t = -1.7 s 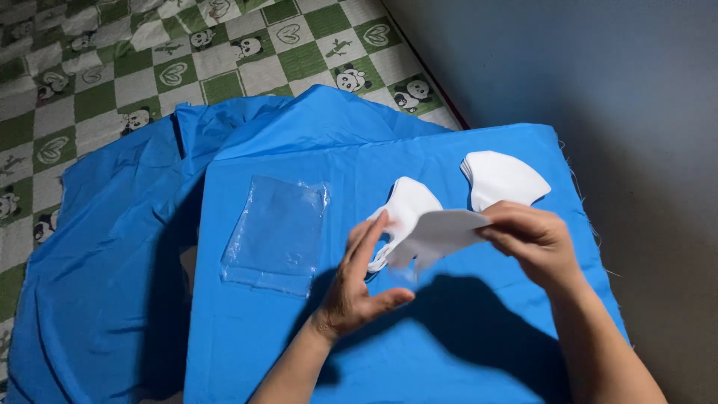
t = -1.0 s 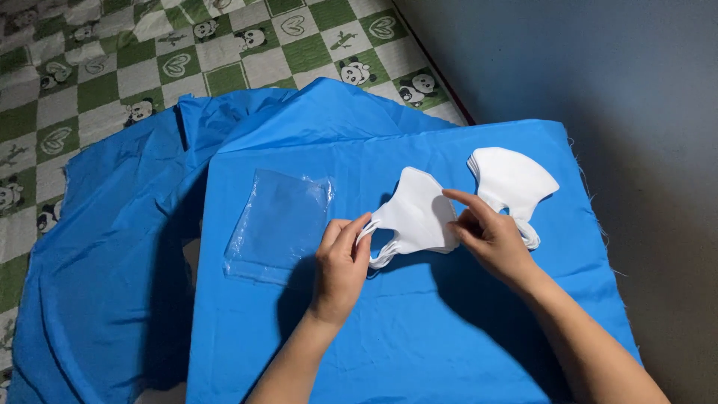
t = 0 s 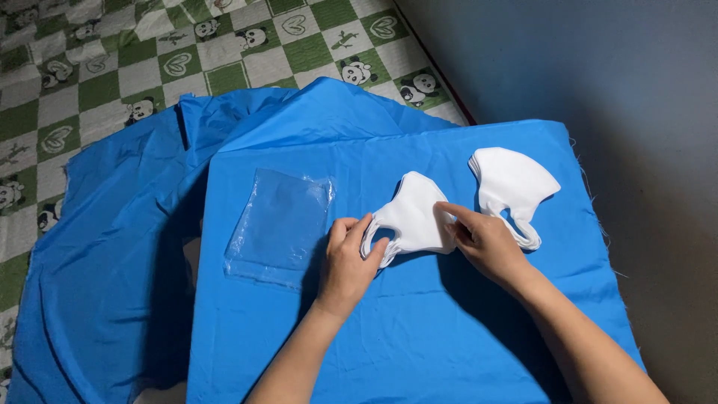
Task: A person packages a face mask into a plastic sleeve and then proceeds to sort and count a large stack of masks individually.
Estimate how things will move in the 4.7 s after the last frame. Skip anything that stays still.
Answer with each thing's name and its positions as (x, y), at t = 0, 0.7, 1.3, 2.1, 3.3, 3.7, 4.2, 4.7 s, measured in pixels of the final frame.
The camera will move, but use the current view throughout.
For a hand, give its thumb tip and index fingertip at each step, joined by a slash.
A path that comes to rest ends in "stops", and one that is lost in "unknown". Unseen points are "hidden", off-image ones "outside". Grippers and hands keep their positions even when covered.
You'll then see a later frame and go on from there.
white face mask: (513, 181) (513, 181) (513, 181) (510, 179) (505, 182) (425, 205) (419, 211) (417, 214)
left hand: (384, 240)/(368, 216) (368, 243)/(368, 219) (376, 239)/(364, 214) (377, 238)/(362, 210) (380, 237)/(364, 203) (384, 240)/(374, 205) (374, 238)/(369, 213) (372, 239)/(370, 214)
right hand: (456, 230)/(443, 203) (456, 229)/(442, 204) (522, 190)/(523, 162) (526, 195)/(544, 169) (548, 193)/(549, 181) (465, 223)/(463, 188) (454, 226)/(446, 193) (457, 226)/(443, 203)

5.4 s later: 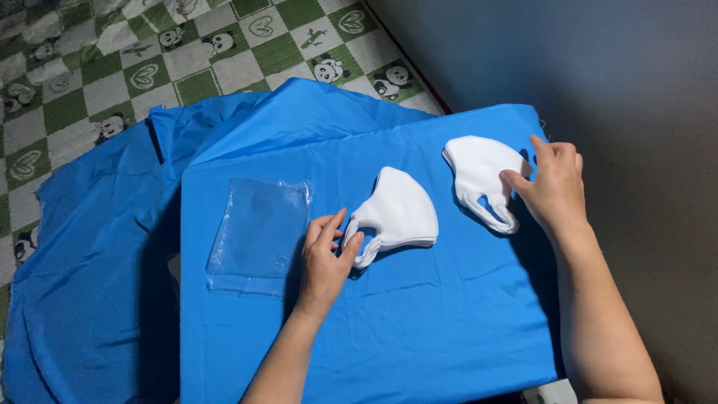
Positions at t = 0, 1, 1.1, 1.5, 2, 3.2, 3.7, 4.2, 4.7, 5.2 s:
white face mask: (485, 168) (484, 163) (477, 157) (396, 208) stops
left hand: (361, 234)/(343, 210) (359, 232)/(343, 206) (360, 232)/(340, 205) (380, 242)/(355, 200) (353, 232)/(350, 207) (364, 233)/(348, 209) stops
right hand: (507, 176)/(533, 141) (524, 159)/(523, 159) (518, 165)/(518, 161) (436, 215)/(434, 191) (431, 213)/(423, 189) (501, 169)/(510, 141) (501, 175)/(516, 145) (502, 175)/(514, 146) (503, 175)/(508, 145) (516, 159)/(518, 155)

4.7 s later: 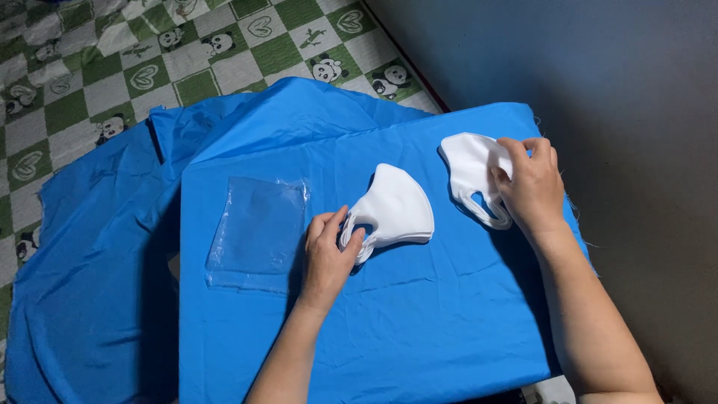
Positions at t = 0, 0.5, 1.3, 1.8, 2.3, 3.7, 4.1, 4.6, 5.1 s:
white face mask: (479, 165) (480, 165) (394, 198) (392, 202) (393, 203) (395, 205) (395, 205) (395, 205) hidden
white face mask: hidden hidden (482, 164) (482, 164) (482, 164) (477, 164) (476, 163) (477, 161) (404, 201)
right hand: (499, 172)/(504, 142) (512, 156)/(513, 152) (433, 209)/(429, 178) (428, 210)/(417, 188) (430, 211)/(414, 191) (495, 172)/(507, 138) (495, 174)/(503, 141) (514, 159)/(512, 159) (445, 207)/(440, 191)

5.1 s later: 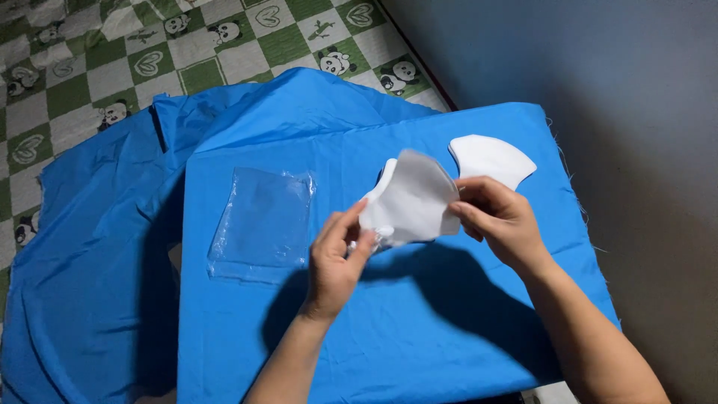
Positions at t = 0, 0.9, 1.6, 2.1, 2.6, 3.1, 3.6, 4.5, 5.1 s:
white face mask: (492, 162) (492, 162) (492, 162) (488, 164) (486, 163) (486, 162) (413, 195) (401, 198) (399, 195)
left hand: (373, 237)/(363, 201) (359, 226)/(352, 201) (364, 225)/(348, 200) (363, 224)/(346, 199) (361, 224)/(346, 199) (365, 224)/(351, 196) (370, 233)/(359, 197) (363, 228)/(352, 201) (366, 228)/(353, 202)
right hand: (453, 207)/(448, 190) (436, 203)/(424, 185) (475, 178)/(473, 156) (500, 175)/(522, 139) (500, 175)/(516, 145) (526, 162)/(522, 159) (454, 203)/(452, 174) (437, 205)/(426, 184) (449, 199)/(440, 176)

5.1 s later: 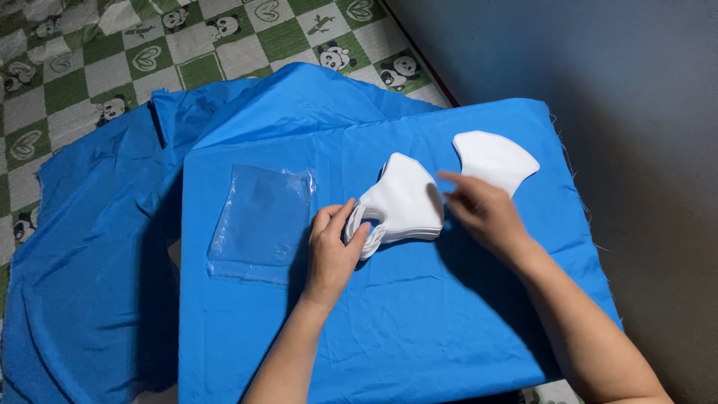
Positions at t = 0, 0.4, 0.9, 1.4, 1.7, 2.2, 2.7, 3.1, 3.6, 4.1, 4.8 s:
white face mask: (495, 160) (495, 160) (491, 159) (488, 160) (489, 165) (427, 204) (404, 190) stops
left hand: (366, 226)/(353, 200) (363, 220)/(344, 195) (360, 219)/(344, 194) (359, 218)/(344, 194) (361, 219)/(347, 192) (392, 248)/(366, 190) (358, 221)/(354, 196) (365, 224)/(354, 198) (357, 228)/(354, 202) (365, 223)/(347, 198) (363, 223)/(349, 200)
right hand: (451, 196)/(441, 174) (511, 168)/(531, 130) (509, 170)/(525, 137) (510, 169)/(522, 143) (525, 161)/(526, 154) (469, 210)/(465, 195) (444, 202)/(438, 174) (439, 204)/(427, 182) (441, 205)/(430, 185) (503, 175)/(524, 134) (503, 175)/(518, 144)

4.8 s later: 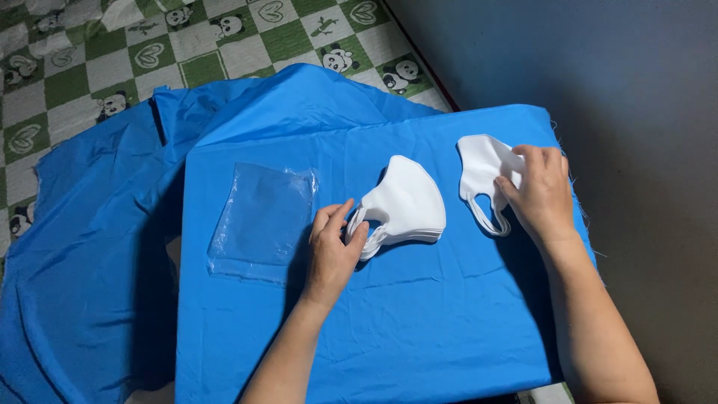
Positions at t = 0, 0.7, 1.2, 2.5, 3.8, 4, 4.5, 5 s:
white face mask: (489, 166) (475, 205) (412, 189) (408, 197) (408, 197) (408, 197) hidden hidden
white face mask: hidden (493, 166) (493, 166) (484, 169) (485, 176) (494, 164) (424, 200) (408, 196)
left hand: (365, 225)/(351, 201) (407, 275)/(380, 198) (362, 222)/(356, 194) (369, 227)/(350, 199) (368, 226)/(350, 197) (368, 224)/(352, 194) (396, 254)/(368, 194) (362, 224)/(360, 197)
right hand: (503, 181)/(519, 150) (499, 203)/(495, 193) (450, 197)/(451, 166) (493, 176)/(497, 147) (517, 170)/(519, 164) (532, 164)/(526, 159) (466, 203)/(462, 185) (445, 197)/(438, 174)

